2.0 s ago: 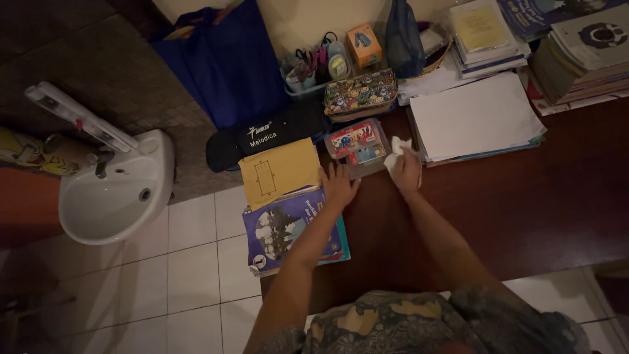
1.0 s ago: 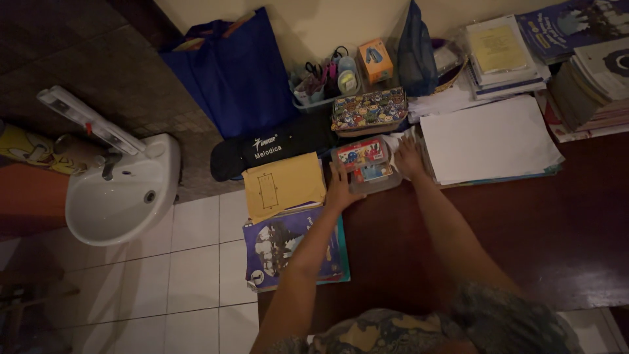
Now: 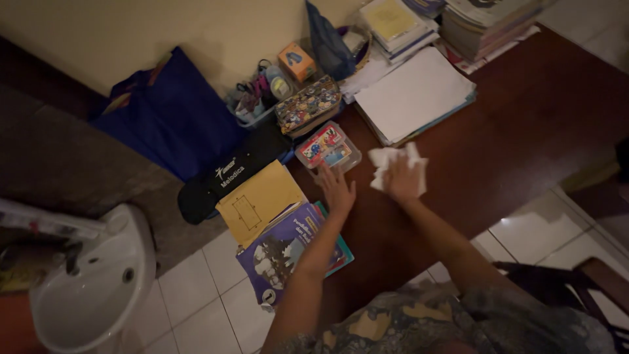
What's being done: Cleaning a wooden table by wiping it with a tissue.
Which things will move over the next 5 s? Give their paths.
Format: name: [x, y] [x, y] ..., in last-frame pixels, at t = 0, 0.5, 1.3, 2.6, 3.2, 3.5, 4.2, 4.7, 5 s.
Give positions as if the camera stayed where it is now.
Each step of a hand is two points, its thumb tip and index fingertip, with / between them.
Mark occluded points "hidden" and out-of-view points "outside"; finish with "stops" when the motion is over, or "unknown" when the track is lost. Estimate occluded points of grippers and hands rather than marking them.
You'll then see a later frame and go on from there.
white tissue: [397, 169] [399, 179] [449, 145] [445, 143] [450, 153] [465, 132] [464, 154] [432, 152] [420, 179]
left hand: [353, 181]/[335, 163] [382, 197]/[366, 177] [390, 182]/[368, 168] [388, 177]/[371, 165] [390, 176]/[374, 163] [390, 179]/[372, 166] [387, 181]/[370, 168] stops
right hand: [383, 174]/[386, 158] [386, 187]/[383, 168] [431, 150]/[432, 132] [429, 145]/[435, 128] [440, 164]/[435, 147] [448, 134]/[454, 117] [457, 166]/[451, 148] [420, 159]/[423, 142] [413, 190]/[406, 172]

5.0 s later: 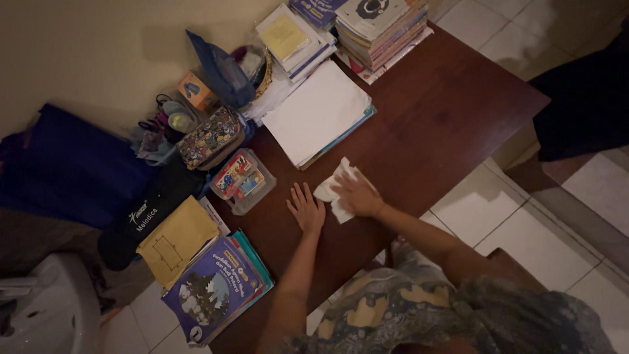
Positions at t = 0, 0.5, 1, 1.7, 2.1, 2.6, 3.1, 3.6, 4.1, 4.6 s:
white tissue: [344, 190] [399, 156] [396, 118] [379, 107] [332, 99] [313, 97] [320, 103] [356, 111] [403, 85] [377, 112]
sheaf of white paper: [316, 113] [316, 113] [316, 113] [316, 113] [316, 113] [316, 113] [316, 113] [301, 115] [306, 115] [307, 116]
left hand: [319, 196]/[304, 182] [346, 192]/[330, 178] [383, 152]/[367, 136] [377, 144]/[363, 130] [372, 141]/[358, 130] [369, 143]/[356, 131] [365, 141]/[353, 130] [363, 143]/[352, 133] [351, 143]/[347, 140] [339, 136]/[343, 136]
right hand: [338, 202]/[331, 184] [387, 163]/[388, 143] [383, 129]/[383, 109] [383, 108]/[380, 97] [331, 95]/[327, 93] [309, 88]/[310, 90] [319, 100]/[318, 96] [347, 117]/[341, 111] [392, 89]/[392, 77] [364, 127]/[358, 111]

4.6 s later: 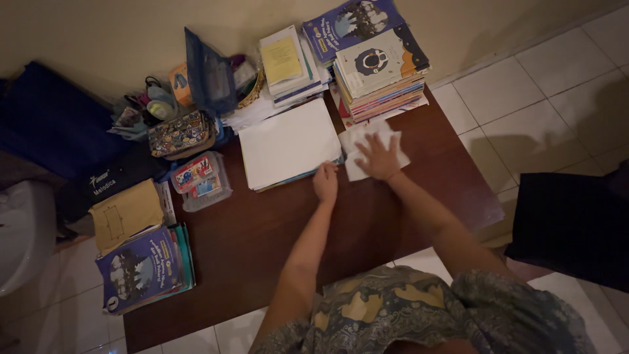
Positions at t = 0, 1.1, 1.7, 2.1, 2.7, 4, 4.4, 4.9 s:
white tissue: [372, 150] [434, 152] [427, 122] [412, 113] [418, 125] [436, 166] [422, 132] [426, 148]
sheaf of white paper: [290, 145] [305, 135] stops
left hand: [327, 163]/[331, 163] [409, 171]/[400, 150] [398, 165]/[387, 146] [394, 167]/[383, 147] [392, 165]/[381, 146] [403, 175]/[383, 161] [404, 186]/[384, 171] [402, 196]/[378, 185]
right hand: [354, 161]/[355, 142] [411, 158]/[421, 137] [408, 120]/[423, 100] [404, 114]/[422, 88] [404, 130]/[416, 109] [425, 183]/[417, 161] [407, 143]/[415, 117] [411, 161]/[413, 136]

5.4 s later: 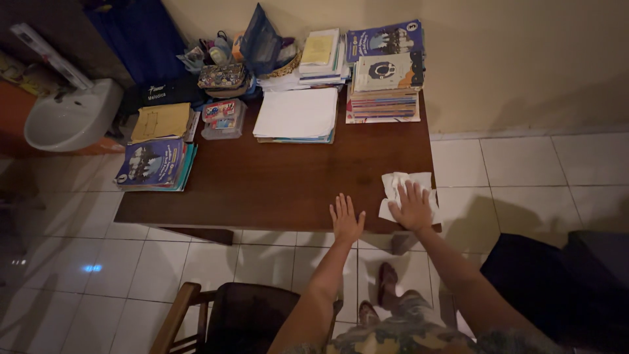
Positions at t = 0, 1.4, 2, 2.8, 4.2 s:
white tissue: [408, 198] [384, 153] [378, 197] [382, 191] [399, 164]
left hand: [364, 211]/[346, 194] [374, 226]/[344, 194] [372, 227]/[346, 193] [361, 218]/[329, 197] [357, 215]/[326, 194]
right hand: [391, 203]/[400, 183] [366, 157]/[376, 140] [363, 209]/[364, 187] [365, 196]/[371, 176] [383, 162]/[397, 146]

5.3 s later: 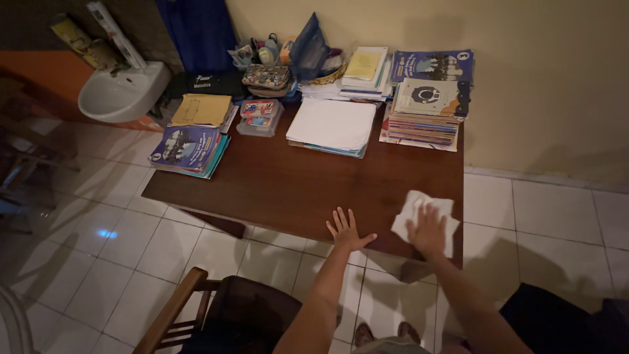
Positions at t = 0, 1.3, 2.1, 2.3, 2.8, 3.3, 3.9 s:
white tissue: [426, 222] [394, 193] [378, 187] [379, 185] [421, 173] [353, 195] [380, 225]
left hand: [377, 237]/[348, 208] [359, 247]/[321, 219] [359, 249]/[320, 223] [358, 248]/[320, 222] [358, 249]/[320, 223] [359, 251]/[321, 224] [353, 251]/[318, 226]
right hand: [409, 219]/[424, 202] [377, 193]/[390, 176] [366, 192]/[362, 175] [368, 191]/[362, 174] [406, 176]/[409, 160] [341, 199]/[348, 181] [369, 231]/[368, 214]

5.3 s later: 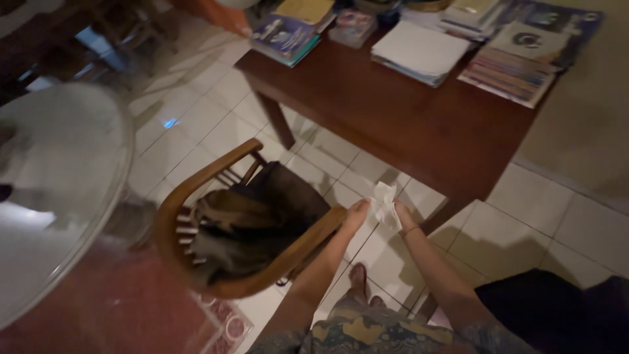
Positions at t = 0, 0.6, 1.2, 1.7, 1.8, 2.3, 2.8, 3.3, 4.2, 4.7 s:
white tissue: [383, 205] [355, 209] [314, 229] [318, 222] [322, 223] [326, 227] [320, 232] [317, 236] [322, 230] [326, 232]
wooden armchair with curved back: [251, 221] [251, 221] [251, 221] [251, 221] [251, 221] [251, 221] [251, 221] [251, 221] [262, 221] [266, 217]
olive-brown backpack: [239, 232] [239, 232] [239, 232] [239, 232] [239, 232] [239, 232] [244, 231] [251, 225] [252, 225] [256, 216]
left hand: [369, 198]/[370, 198] [301, 209]/[305, 207] [236, 233]/[243, 230] [228, 219]/[235, 217] [227, 211]/[236, 209] [234, 198]/[237, 198] [235, 204]/[238, 200] [265, 209]/[266, 203] [262, 195]/[264, 193] [248, 170]/[251, 163]
right hand: [388, 195]/[379, 195] [353, 205]/[347, 205] [315, 223]/[324, 218] [311, 225]/[317, 214] [314, 224]/[320, 214] [315, 228]/[324, 218] [316, 232]/[324, 224] [312, 235]/[321, 227] [317, 230]/[328, 222] [321, 229]/[332, 224]

